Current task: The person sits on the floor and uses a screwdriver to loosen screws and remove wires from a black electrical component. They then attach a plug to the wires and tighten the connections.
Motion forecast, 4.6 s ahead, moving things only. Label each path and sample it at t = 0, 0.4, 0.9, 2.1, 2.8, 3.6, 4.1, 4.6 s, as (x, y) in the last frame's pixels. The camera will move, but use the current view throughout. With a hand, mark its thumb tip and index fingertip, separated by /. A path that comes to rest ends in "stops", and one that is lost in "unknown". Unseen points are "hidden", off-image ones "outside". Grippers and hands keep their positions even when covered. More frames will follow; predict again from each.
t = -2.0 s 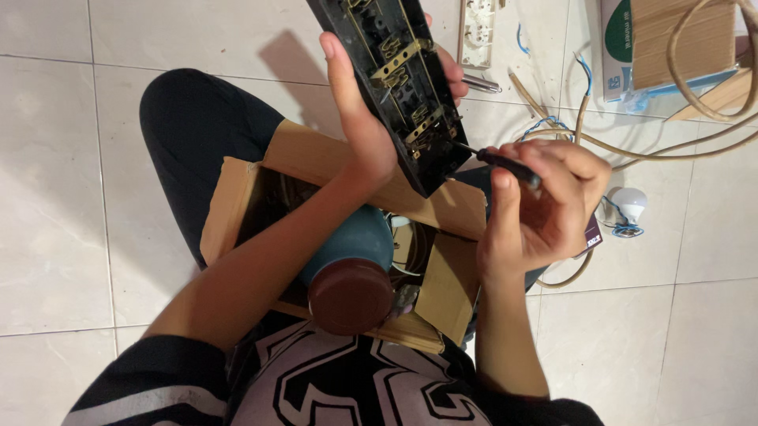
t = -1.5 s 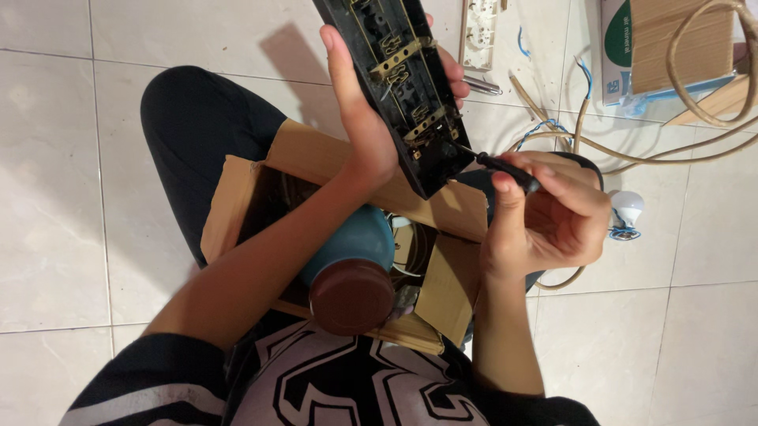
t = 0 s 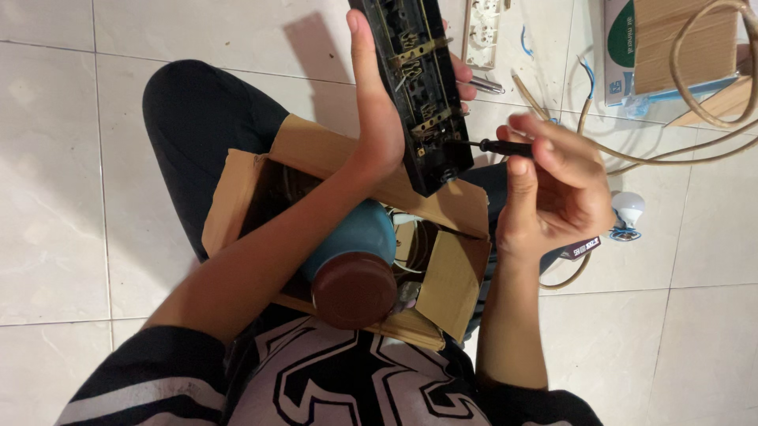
black power strip base: (416, 71) (417, 69) (415, 40) (407, 30) (397, 20) outside outside (438, 3)
small black screwdriver: (495, 147) (498, 151) (489, 162) (504, 94) (515, 87) outside (559, 9) outside
left hand: (342, 26)/(447, 30) (342, 26)/(449, 29) (355, 24)/(454, 51) (361, 30)/(454, 56) (362, 39)/(447, 53) (394, 74)/(463, 43) (467, 96)/(483, 84) (486, 100)/(496, 76)
right hand: (519, 153)/(537, 146) (526, 158)/(543, 157) (500, 169)/(518, 160) (456, 106)/(457, 75) (450, 92)/(456, 77) (493, 3)/outside (366, 100)/outside (372, 92)/outside

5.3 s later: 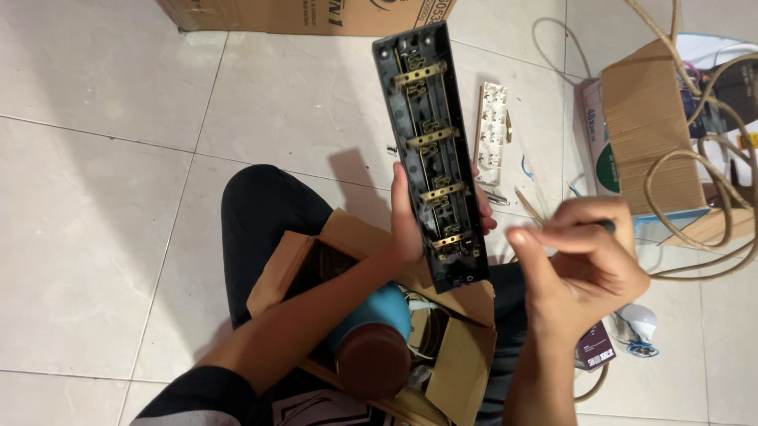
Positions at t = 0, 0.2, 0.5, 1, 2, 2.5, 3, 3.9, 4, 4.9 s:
black power strip base: (431, 160) (438, 158) (438, 157) (433, 165) (443, 174) (442, 171) (443, 171) (435, 162) (450, 166) (447, 164)
small black screwdriver: (602, 227) (587, 246) (555, 258) (538, 254) (471, 262) (501, 270) (485, 253) hidden hidden (458, 236)
left hand: (391, 163)/(473, 175) (397, 149)/(479, 175) (396, 150)/(470, 176) (401, 145)/(460, 164) (413, 156)/(469, 173) (411, 155)/(466, 172) (413, 156)/(467, 172) (413, 161)/(453, 181) (427, 165)/(465, 192) (420, 156)/(462, 199)
right hand: (523, 218)/(536, 239) (572, 227)/(562, 270) (567, 233)/(578, 204) (586, 260)/(549, 246) (465, 265)/(479, 251) (498, 267)/(516, 264) (476, 248)/(496, 244) (585, 223)/(613, 203) (516, 230)/(507, 210) (632, 301)/(625, 300)

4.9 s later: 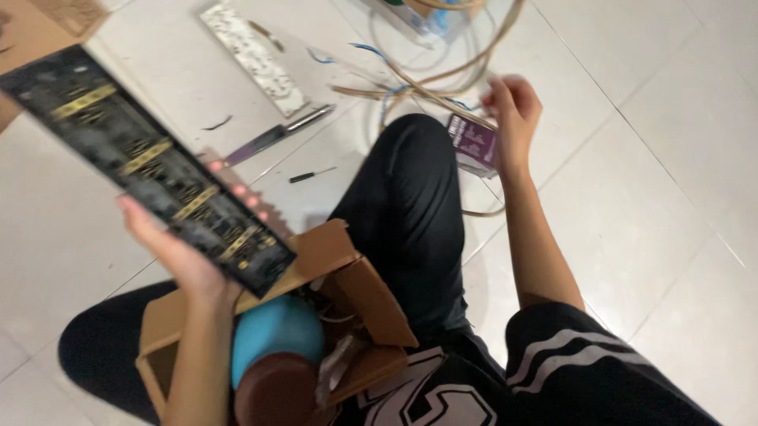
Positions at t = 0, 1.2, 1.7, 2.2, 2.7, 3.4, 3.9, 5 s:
black power strip base: (156, 172) (163, 180) (150, 195) (176, 210) (195, 223) (201, 223) (198, 225) (224, 203)
black plug with twisted blue wire: hidden (465, 93) (414, 152) (282, 260) (280, 257) (267, 259) (271, 261) (272, 265)
white light bulb with socket: hidden (523, 91) (414, 126) (269, 173) (257, 195) stops
left hand: (114, 197)/(219, 183) (122, 214)/(223, 176) (108, 235)/(211, 175) (111, 235)/(196, 175) (131, 221)/(222, 199) (146, 221)/(226, 199) (148, 235)/(216, 178) (193, 215)/(203, 161)
right hand: (497, 85)/(493, 88) (490, 77)/(462, 61) (429, 182)/(461, 133) (284, 271)/(300, 250) (285, 267)/(298, 249) (276, 268)/(283, 258) (278, 272)/(291, 260) (276, 268)/(288, 264)

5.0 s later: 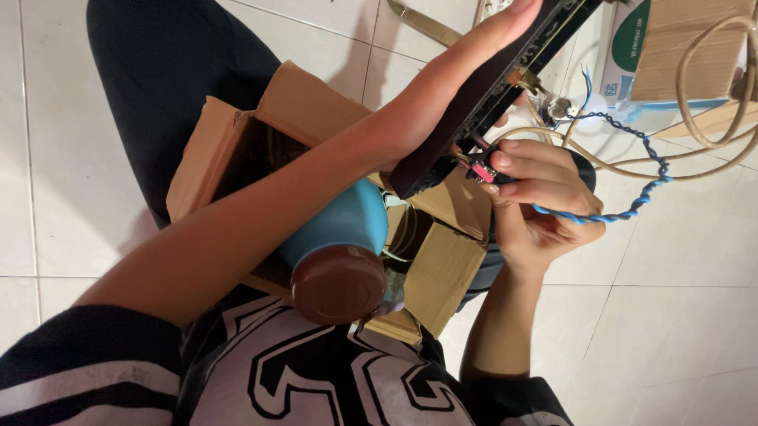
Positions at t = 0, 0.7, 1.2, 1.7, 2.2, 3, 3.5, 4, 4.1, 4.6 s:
black power strip base: (502, 65) (503, 66) (503, 68) (506, 65) (507, 70) (504, 74) (496, 70) (511, 61) (517, 60) (522, 73)
black plug with twisted blue wire: (486, 167) (485, 166) (486, 163) (492, 163) (494, 169) (482, 166) (476, 155) (480, 148) (487, 151) (491, 157)
left hand: (495, 42)/(531, 7) (492, 55)/(516, 13) (494, 16)/(544, 38) (494, 10)/(547, 64) (498, 9)/(544, 76) (498, 28)/(543, 56) outside/(535, 72) outside/(540, 64) outside/(547, 59) (562, 5)/(538, 67)
right hand: (485, 173)/(512, 185) (483, 169)/(507, 183) (487, 170)/(512, 182) (482, 172)/(514, 182) (484, 180)/(520, 188) (478, 174)/(500, 188) (473, 166)/(499, 174) (475, 170)/(503, 168) (478, 167)/(504, 165) (483, 155)/(505, 162)

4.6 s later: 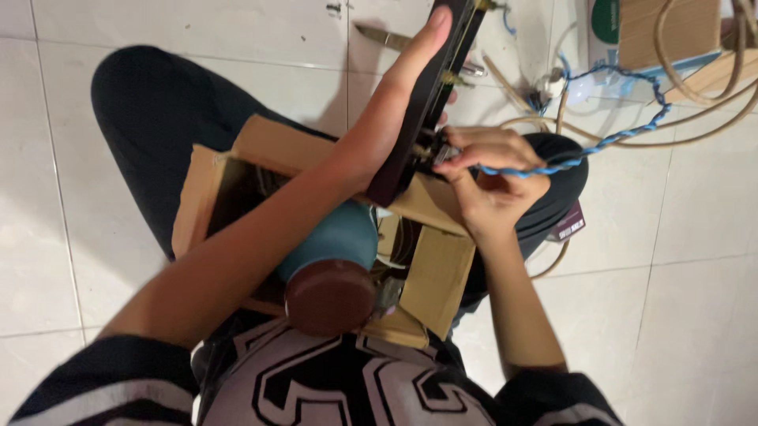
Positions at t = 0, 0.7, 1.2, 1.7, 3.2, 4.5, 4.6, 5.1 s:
black power strip base: (438, 73) (433, 77) (421, 39) outside outside outside stops
black plug with twisted blue wire: (441, 153) (437, 152) (433, 127) (388, 32) (375, 28) (410, 84) (410, 85) (416, 93)
left hand: (435, 11)/(463, 65) (432, 26)/(458, 81) outside/(457, 17) outside outside outside outside outside/(455, 3)
right hand: (434, 153)/(454, 155) (425, 160)/(449, 160) (419, 152)/(453, 110) (500, 132)/(489, 132) (393, 137)/(365, 60) (417, 101)/(438, 120) (418, 103)/(436, 120) (426, 114)/(444, 132)

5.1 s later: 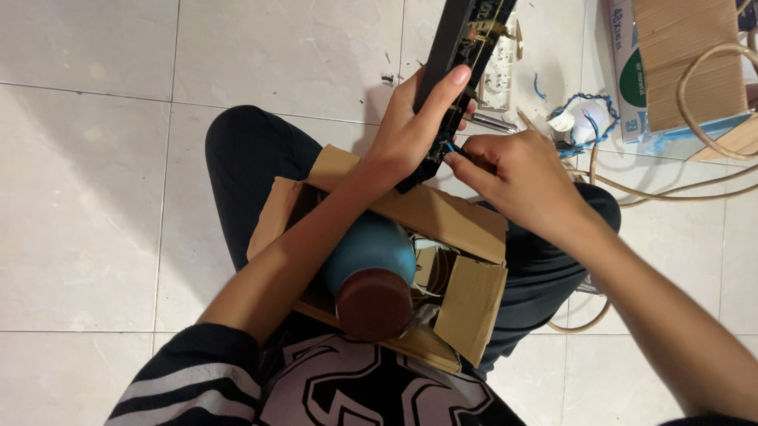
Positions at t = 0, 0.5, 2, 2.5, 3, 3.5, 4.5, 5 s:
black power strip base: (459, 62) (462, 63) (421, 62) (425, 49) (335, 43) (321, 92) (395, 91) (395, 91)
black plug with twisted blue wire: (444, 148) (447, 152) (497, 148) (540, 124) (495, 130) (498, 143) (553, 144) (527, 143)
left hand: (461, 75)/(470, 86) (461, 71)/(472, 89) (398, 23)/(444, 69) (424, 46)/(432, 73) outside/(337, 18) (318, 102)/(309, 102) (548, 136)/(574, 106) (511, 142)/(527, 112)
right hand: (452, 162)/(469, 177) (457, 165)/(478, 183) (519, 160)/(523, 185) (540, 146)/(514, 163) (490, 153)/(472, 153) (500, 164)/(479, 163) (569, 176)/(525, 179) (526, 180)/(550, 147)

